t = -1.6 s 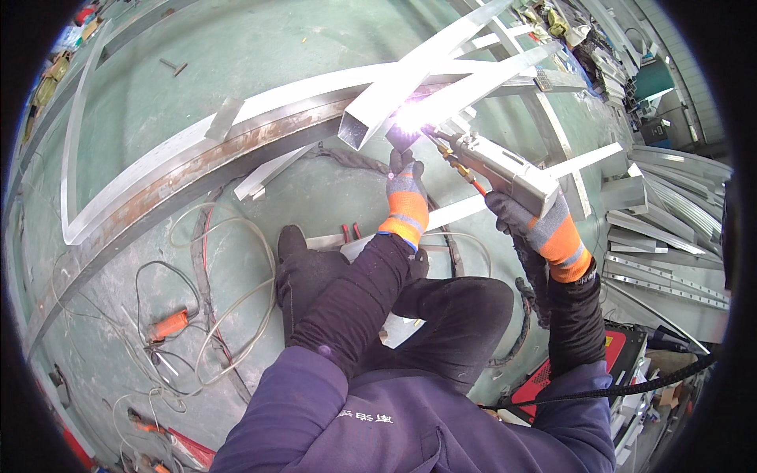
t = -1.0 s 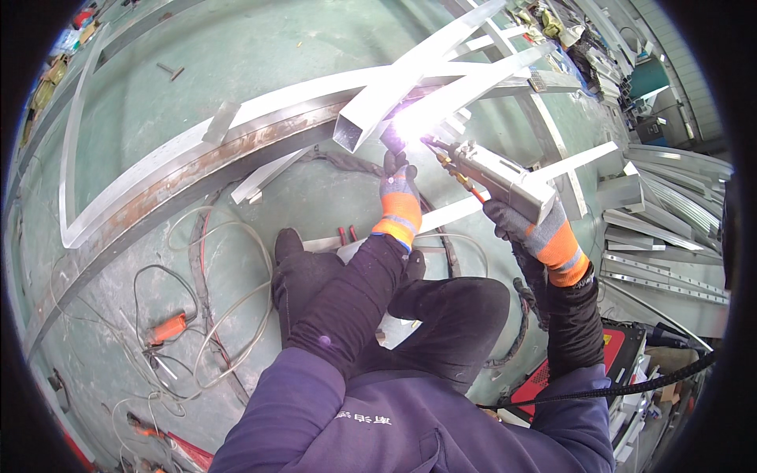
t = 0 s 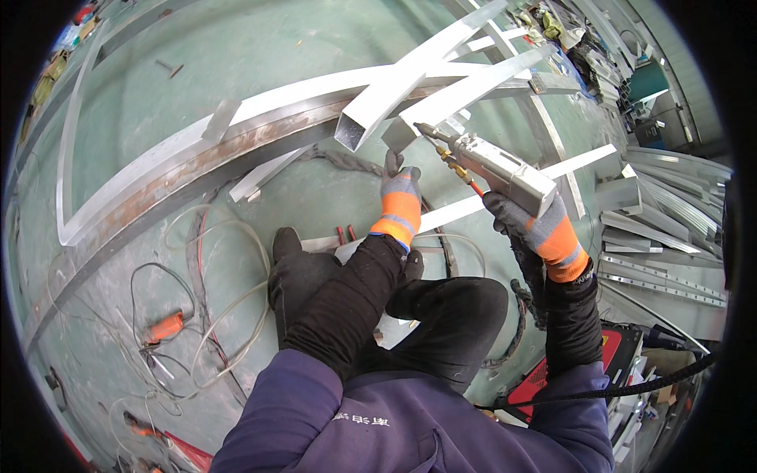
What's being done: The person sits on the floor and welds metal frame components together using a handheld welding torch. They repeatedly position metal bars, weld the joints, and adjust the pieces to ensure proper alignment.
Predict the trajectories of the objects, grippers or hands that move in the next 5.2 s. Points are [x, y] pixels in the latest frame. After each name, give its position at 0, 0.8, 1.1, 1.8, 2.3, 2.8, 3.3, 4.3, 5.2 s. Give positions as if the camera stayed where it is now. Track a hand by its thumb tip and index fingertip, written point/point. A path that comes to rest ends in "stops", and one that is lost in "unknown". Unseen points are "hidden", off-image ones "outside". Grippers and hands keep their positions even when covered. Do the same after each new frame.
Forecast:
handheld welding torch: [497, 167] [499, 167] [501, 174] [495, 162] [491, 157] [500, 167] [493, 157] [535, 226] [398, 340]
aluminium tube with capped end: [471, 89] [474, 91] [473, 90] [470, 88] [468, 89] [470, 88] [470, 89] [468, 91] [489, 88]
left hand: [412, 167]/[393, 147] [410, 165]/[399, 148] [408, 165]/[397, 147] [414, 169]/[394, 151] [413, 168]/[390, 148] [414, 169]/[392, 147] [413, 168]/[392, 150] [405, 170]/[386, 150] [393, 152]/[371, 121]
right hand: [489, 203]/[491, 182] [491, 203]/[492, 177] [493, 209]/[493, 180] [490, 195]/[488, 181] [486, 189]/[485, 179] [494, 200]/[492, 178] [487, 190]/[485, 174] [519, 263]/[523, 235] [420, 366]/[401, 327]

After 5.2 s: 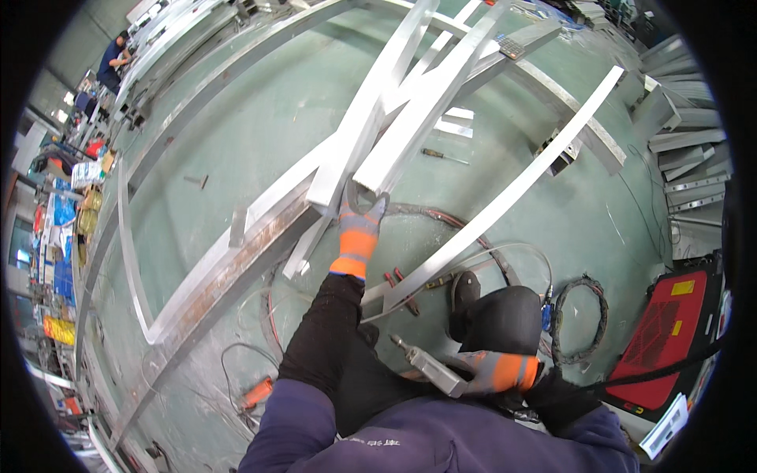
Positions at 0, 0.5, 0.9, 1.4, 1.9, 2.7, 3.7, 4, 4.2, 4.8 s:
handheld welding torch: [434, 370] [433, 386] stops
open-ended aluminium tube: [373, 101] [373, 101] [373, 101] [373, 97] [348, 93] [356, 84] stops
translucent air hose: [497, 248] [497, 248] [497, 248] [497, 248] [497, 248] [497, 248] [497, 248] [490, 250] [485, 250] [416, 293]
left hand: [384, 199]/[357, 178] [397, 201]/[381, 197] [380, 204]/[376, 197] [336, 207]/[306, 176] [293, 193]/[263, 172] [366, 193]/[375, 199] [369, 248]/[357, 235] [368, 322]/[362, 310] [358, 333]/[357, 325] [386, 326]/[378, 321]
right hand: [454, 392]/[437, 357] [421, 171]/[411, 177] [401, 171]/[401, 173] [391, 175]/[400, 168] [387, 175]/[400, 166] [399, 198]/[404, 186] [561, 249]/[554, 237] [590, 334]/[587, 331] [576, 319]/[574, 316] [458, 271]/[457, 259]

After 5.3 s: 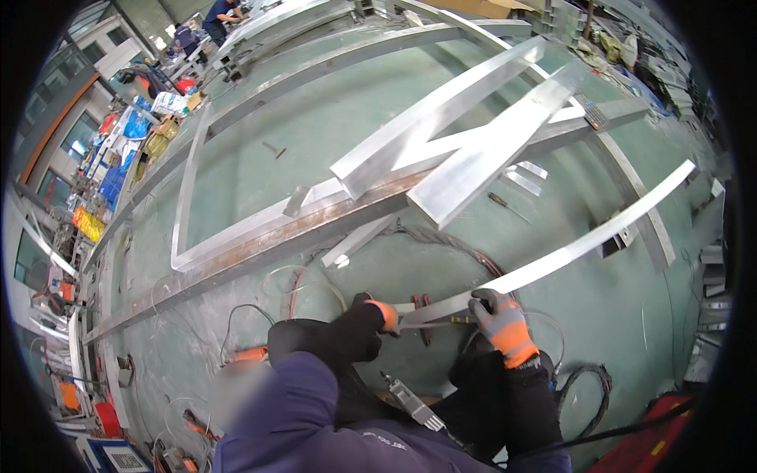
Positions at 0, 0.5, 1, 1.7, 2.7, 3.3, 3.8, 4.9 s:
handheld welding torch: [410, 402] [410, 402] [410, 402] [410, 402] [410, 402] [403, 402] [497, 317] [419, 166]
aluminium tube with capped end: [503, 142] [503, 142] [503, 142] [503, 142] [503, 142] [503, 142] [503, 146] [470, 131]
translucent air hose: [432, 325] [400, 296] [408, 352] [399, 422] [306, 409] [308, 278] stops
left hand: [391, 333]/[386, 323] [315, 319]/[298, 308] [262, 350]/[243, 341] [411, 340]/[405, 285] [230, 432]/[229, 433] [263, 305]/[256, 294] [445, 226]/[449, 238] [433, 198]/[437, 190]
right hand: [473, 303]/[477, 294] [486, 299]/[503, 273] [568, 365]/[574, 368] [420, 394]/[440, 376] [447, 402]/[448, 386] [408, 417]/[412, 379] [489, 357]/[500, 317] [424, 192]/[428, 177]

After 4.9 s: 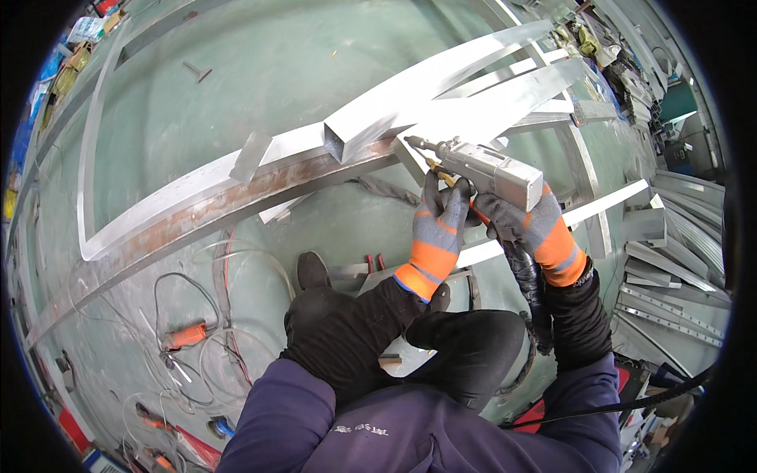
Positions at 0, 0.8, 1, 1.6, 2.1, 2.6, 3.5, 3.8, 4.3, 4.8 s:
handheld welding torch: [488, 169] [482, 169] [483, 169] [483, 171] [489, 179] [493, 188] [501, 202] [503, 207] [508, 213] [512, 220]
left hand: [458, 187]/[451, 170] [459, 185]/[449, 169] [458, 185]/[452, 170] [459, 180]/[454, 169] [465, 188]/[459, 175] [468, 194]/[464, 183] [476, 205]/[468, 185] [479, 208]/[468, 189] [483, 216]/[466, 195] [489, 225]/[473, 203]
right hand: [484, 201]/[478, 174] [477, 201]/[473, 167] [478, 202]/[472, 170] [477, 203]/[472, 168] [480, 208]/[475, 175] [484, 216]/[479, 183] [492, 227]/[488, 202] [496, 230]/[490, 209] [500, 235]/[496, 216] [502, 246]/[499, 223]

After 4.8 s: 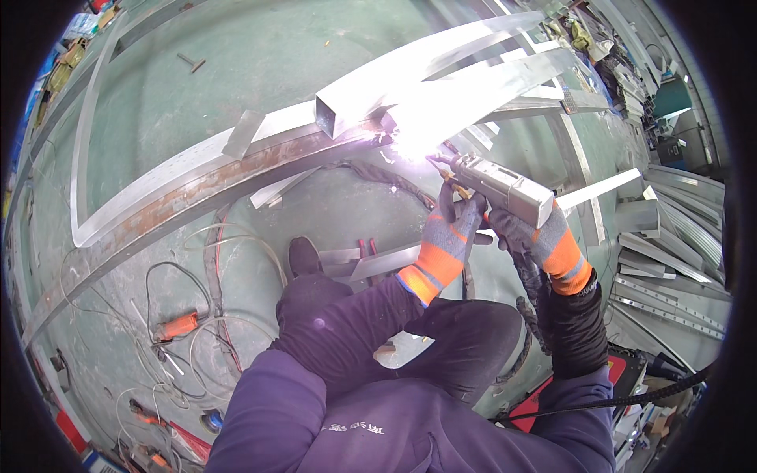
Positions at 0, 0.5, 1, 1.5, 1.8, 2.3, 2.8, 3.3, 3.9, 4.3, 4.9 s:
handheld welding torch: [503, 187] [506, 195] [506, 173] [476, 139] [477, 140] [479, 143] [487, 153] [494, 162] [501, 176] [507, 189] [530, 233]
left hand: [480, 196]/[463, 177] [483, 208]/[466, 186] [477, 188]/[463, 166] [448, 150]/[449, 144] [446, 146]/[447, 138] [454, 150]/[450, 143] [463, 160]/[456, 154] [471, 172]/[459, 163] [477, 186]/[464, 171] [485, 199]/[466, 182] [507, 235]/[497, 213]
right hand: [494, 213]/[490, 192] [499, 221]/[493, 200] [500, 205]/[496, 182] [468, 165]/[466, 144] [467, 166]/[466, 147] [471, 166]/[466, 141] [479, 179]/[472, 150] [486, 188]/[480, 164] [495, 203]/[489, 184] [500, 217]/[495, 194] [520, 264]/[519, 244]

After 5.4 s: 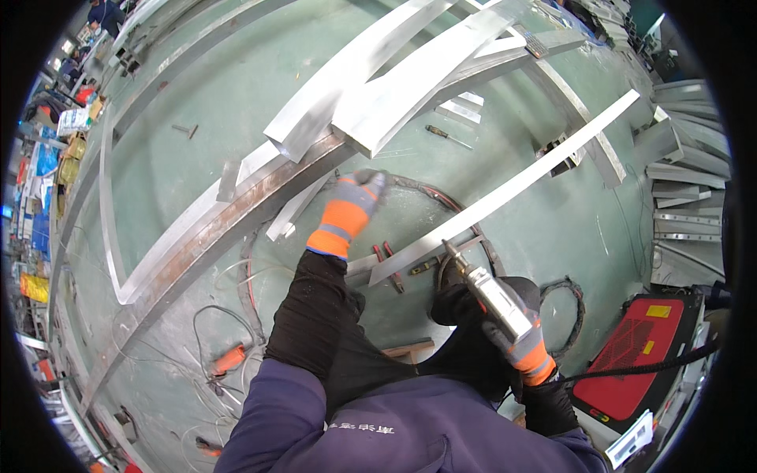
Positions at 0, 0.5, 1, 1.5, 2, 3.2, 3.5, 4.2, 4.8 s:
handheld welding torch: [494, 300] [480, 326] [453, 321] [453, 321] [453, 321] [453, 321] [453, 321] [479, 257] [415, 120]
aluminium tube with capped end: [423, 73] [411, 70] [433, 61] [440, 79] [455, 71] [417, 70] stops
left hand: [375, 177]/[374, 178] [337, 155]/[333, 151] [339, 133]/[338, 151] [371, 151]/[359, 151] [415, 188]/[399, 138] [337, 139]/[346, 135] [328, 150]/[333, 148] [336, 149]/[336, 149] [370, 134]/[400, 138]
right hand: [487, 327]/[494, 290] [484, 351]/[488, 314] [513, 308]/[491, 273] [437, 130]/[428, 132] [440, 122]/[450, 119] [401, 154]/[395, 148] [471, 264]/[453, 241] [468, 286]/[459, 237] [408, 150]/[406, 136]

